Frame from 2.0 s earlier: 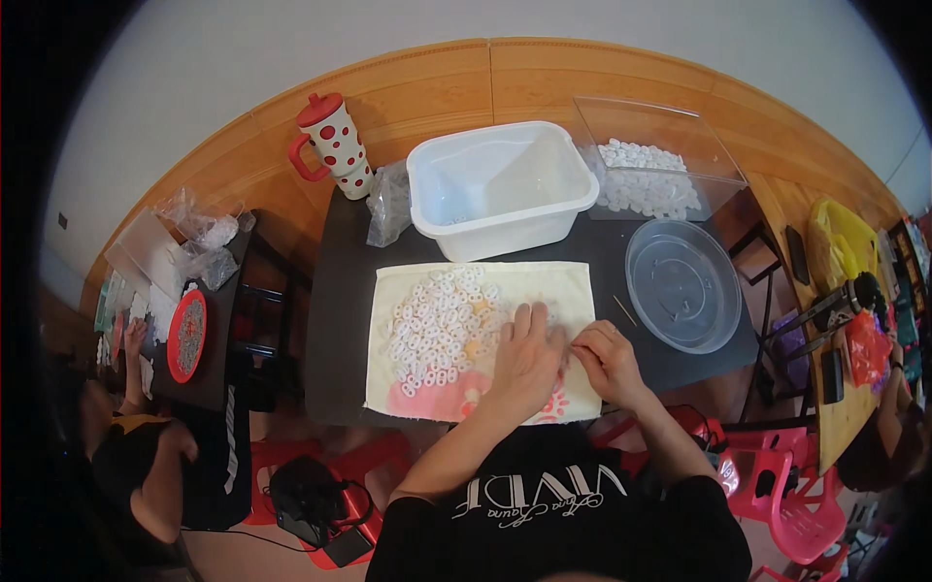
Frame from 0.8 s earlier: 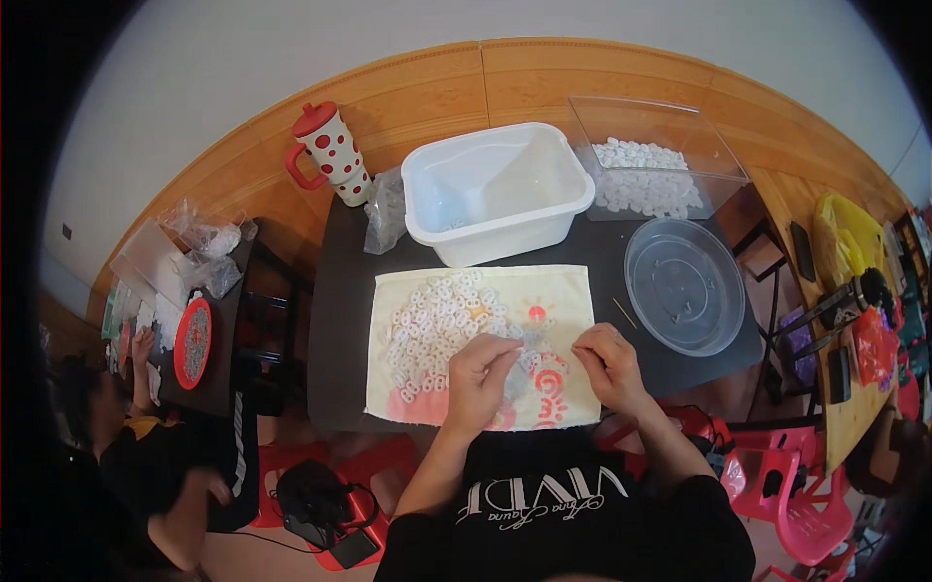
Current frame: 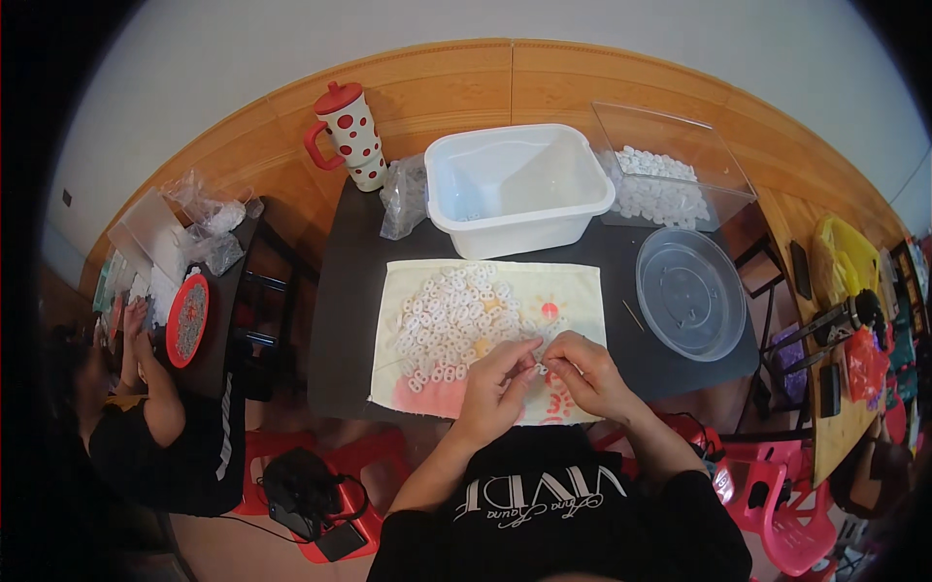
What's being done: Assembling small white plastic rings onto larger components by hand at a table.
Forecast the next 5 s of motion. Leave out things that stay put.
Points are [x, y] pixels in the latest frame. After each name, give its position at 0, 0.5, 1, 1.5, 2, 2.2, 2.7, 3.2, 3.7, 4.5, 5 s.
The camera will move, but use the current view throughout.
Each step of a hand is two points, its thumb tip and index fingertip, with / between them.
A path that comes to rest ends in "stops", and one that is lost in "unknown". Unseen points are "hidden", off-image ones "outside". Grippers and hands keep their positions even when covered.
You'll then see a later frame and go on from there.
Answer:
small white plastic housing: [537, 365] [541, 370] [540, 369] [538, 366] [524, 365] [524, 365] [509, 361] [495, 355] [515, 361] [528, 369] [535, 374]
left hand: [529, 373]/[538, 340] [532, 375]/[538, 348] [530, 372]/[535, 347] [531, 374]/[536, 356] [520, 370]/[523, 360] [519, 372]/[522, 363] [508, 366]/[506, 358] [489, 363]/[483, 346] [506, 369]/[504, 353] [518, 374]/[516, 351] [526, 380]/[525, 348]
right hand: [552, 366]/[551, 361] [544, 372]/[544, 365] [555, 363]/[546, 352] [552, 368]/[543, 362] [660, 298]/[659, 288] [687, 278]/[684, 269] [630, 319]/[624, 310] [534, 379]/[523, 368] [546, 359]/[535, 350] [553, 364]/[538, 347] [545, 361]/[532, 346]

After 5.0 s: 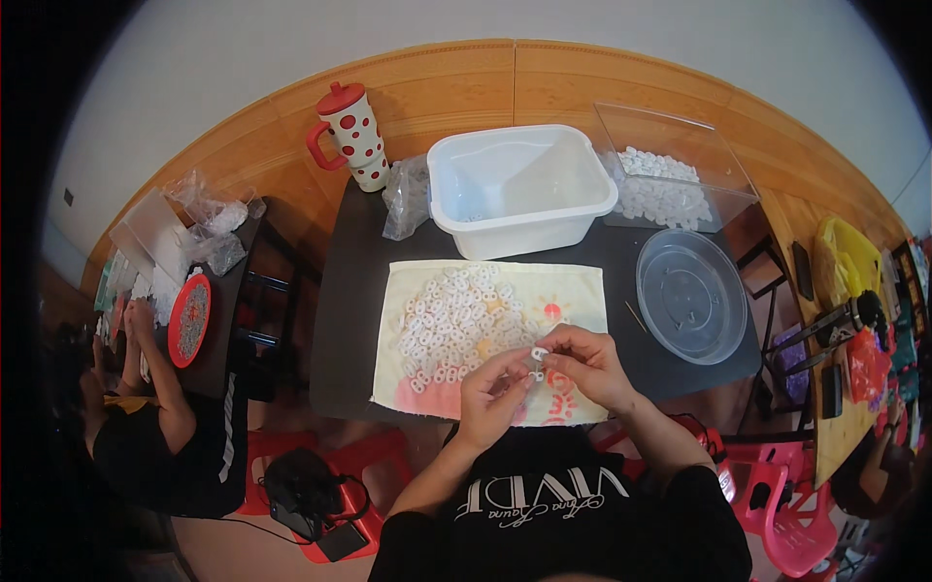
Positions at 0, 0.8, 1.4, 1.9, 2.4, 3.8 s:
small white plastic housing: [537, 375] [537, 376] [537, 375] [535, 375] [532, 380] [552, 357]
small white plastic ring cap: [539, 354] [536, 359] [535, 365] [536, 372] [532, 377] [552, 354]
left hand: [529, 381]/[528, 349] [529, 381]/[528, 349] [529, 382]/[526, 354] [529, 385]/[530, 361] [525, 387]/[531, 355] [515, 382]/[522, 373]
right hand: [547, 362]/[535, 346] [547, 365]/[534, 352] [548, 372]/[535, 360] [547, 379]/[535, 369] [547, 378]/[537, 370] [562, 362]/[558, 354]

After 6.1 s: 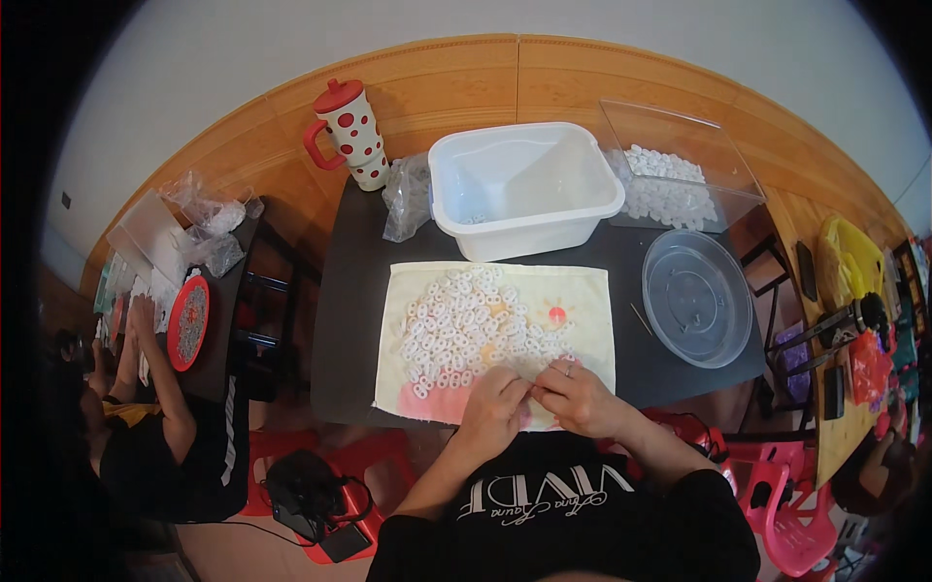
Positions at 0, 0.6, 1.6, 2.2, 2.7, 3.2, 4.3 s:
left hand: [524, 398]/[527, 387] [522, 393]/[529, 379] [523, 391]/[526, 374] [518, 357]/[525, 343] [516, 364]/[514, 362] [521, 372]/[521, 370] [523, 369]/[527, 354]
right hand: [556, 412]/[537, 394] [568, 388]/[559, 382] [560, 345]/[565, 339] [589, 374]/[587, 369] [570, 376]/[573, 368] [695, 296]/[693, 290] [674, 292]/[672, 290]

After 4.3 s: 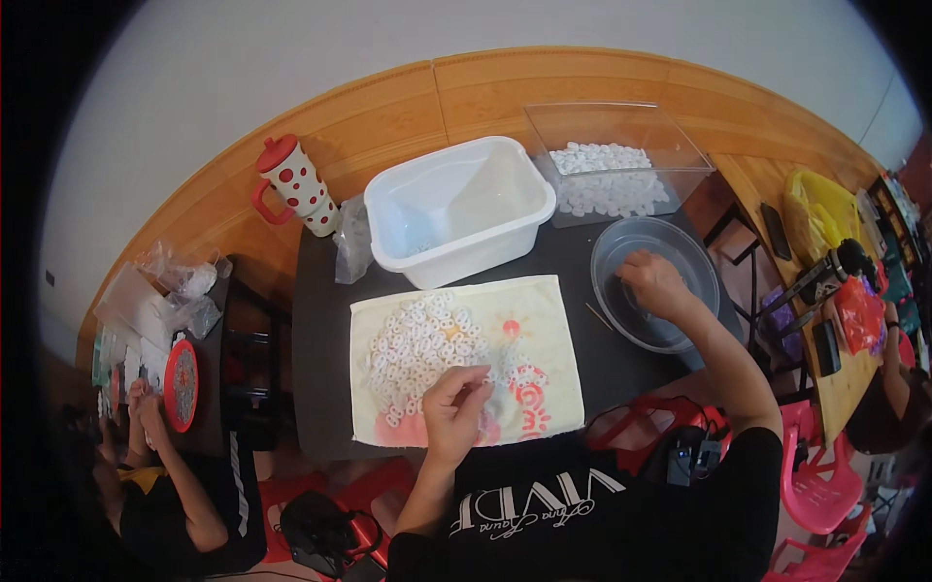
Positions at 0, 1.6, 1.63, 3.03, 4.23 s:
small white plastic housing: [488, 378] [505, 398] [505, 399] [501, 399] [482, 387]
left hand: [486, 386]/[486, 372] [500, 405]/[503, 386] [500, 405]/[503, 387] [501, 406]/[502, 391] [474, 392]/[467, 375]
right hand: [632, 282]/[629, 280] [520, 399]/[514, 382] [519, 400]/[514, 383] [512, 398]/[507, 395] [511, 394]/[505, 383]

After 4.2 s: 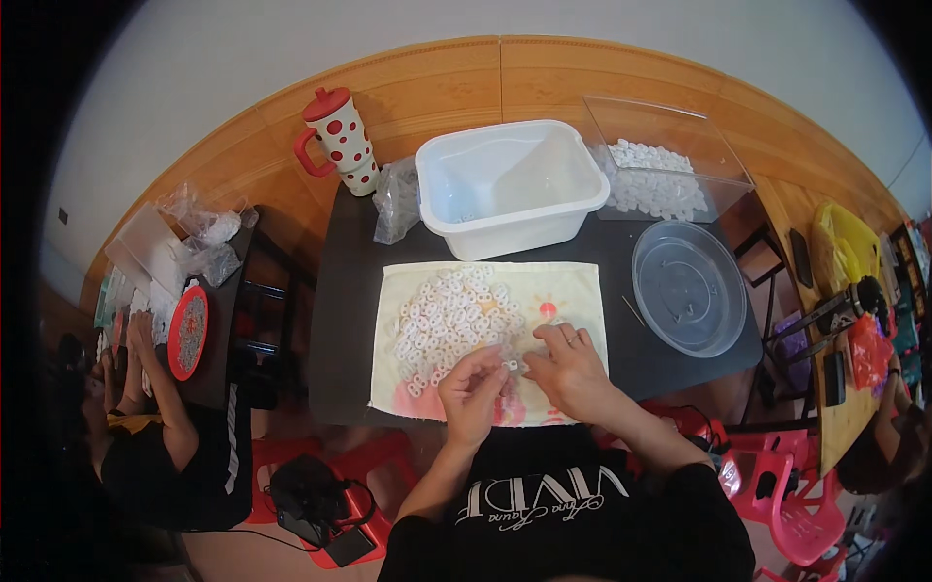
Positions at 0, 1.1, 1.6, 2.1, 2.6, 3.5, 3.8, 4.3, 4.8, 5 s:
small white plastic housing: [511, 365] [529, 380] [532, 381] [528, 377] hidden hidden hidden hidden hidden hidden
left hand: [502, 369]/[498, 351] [519, 382]/[517, 356] [525, 387]/[523, 359] [520, 383]/[519, 359] [515, 381]/[520, 361] [519, 389]/[517, 381] [515, 390]/[516, 384] [514, 388]/[516, 380] [515, 391]/[516, 385] [516, 395]/[516, 390]
right hand: [539, 376]/[534, 364] [546, 358]/[541, 353] [541, 366]/[533, 360] [538, 379]/[527, 369] [539, 380]/[525, 374] [546, 391]/[526, 385] [544, 392]/[527, 387] [544, 391]/[527, 385] [543, 400]/[531, 391] [543, 402]/[531, 394]

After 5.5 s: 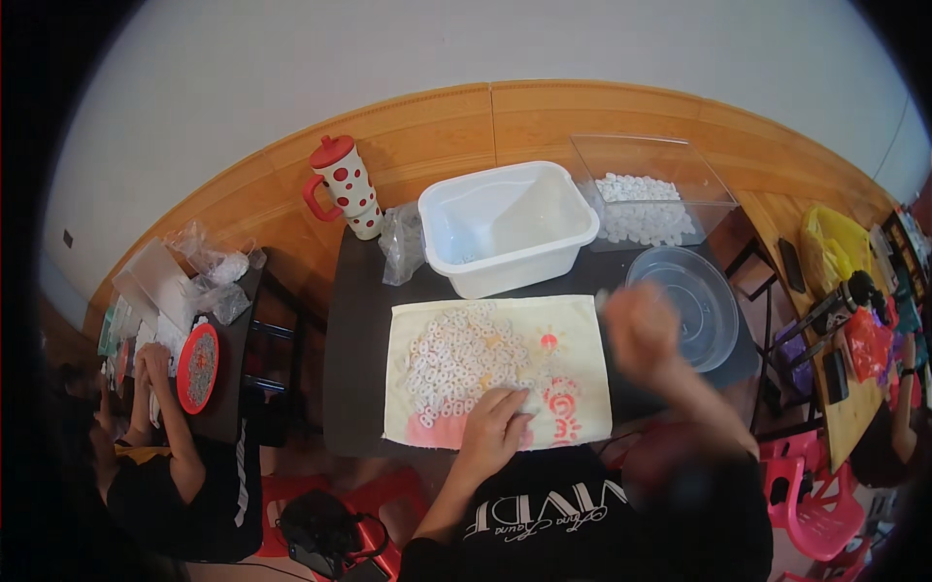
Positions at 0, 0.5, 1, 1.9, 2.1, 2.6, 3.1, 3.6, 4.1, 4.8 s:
small white plastic housing: hidden hidden hidden hidden [556, 382] [546, 393] stops
left hand: [527, 417]/[524, 394] [529, 416]/[528, 395] [529, 417]/[527, 397] [529, 381]/[529, 373] [550, 392]/[552, 382] [542, 396]/[544, 388] [540, 402]/[543, 385] stops
right hand: [616, 309]/[614, 308] [578, 331]/[572, 329] [570, 372]/[568, 364] [575, 381]/[573, 374] [566, 386]/[563, 378] [647, 305]/[644, 297] [641, 311]/[641, 306] [648, 306]/[638, 296] [555, 392]/[553, 391] [552, 401]/[554, 398]

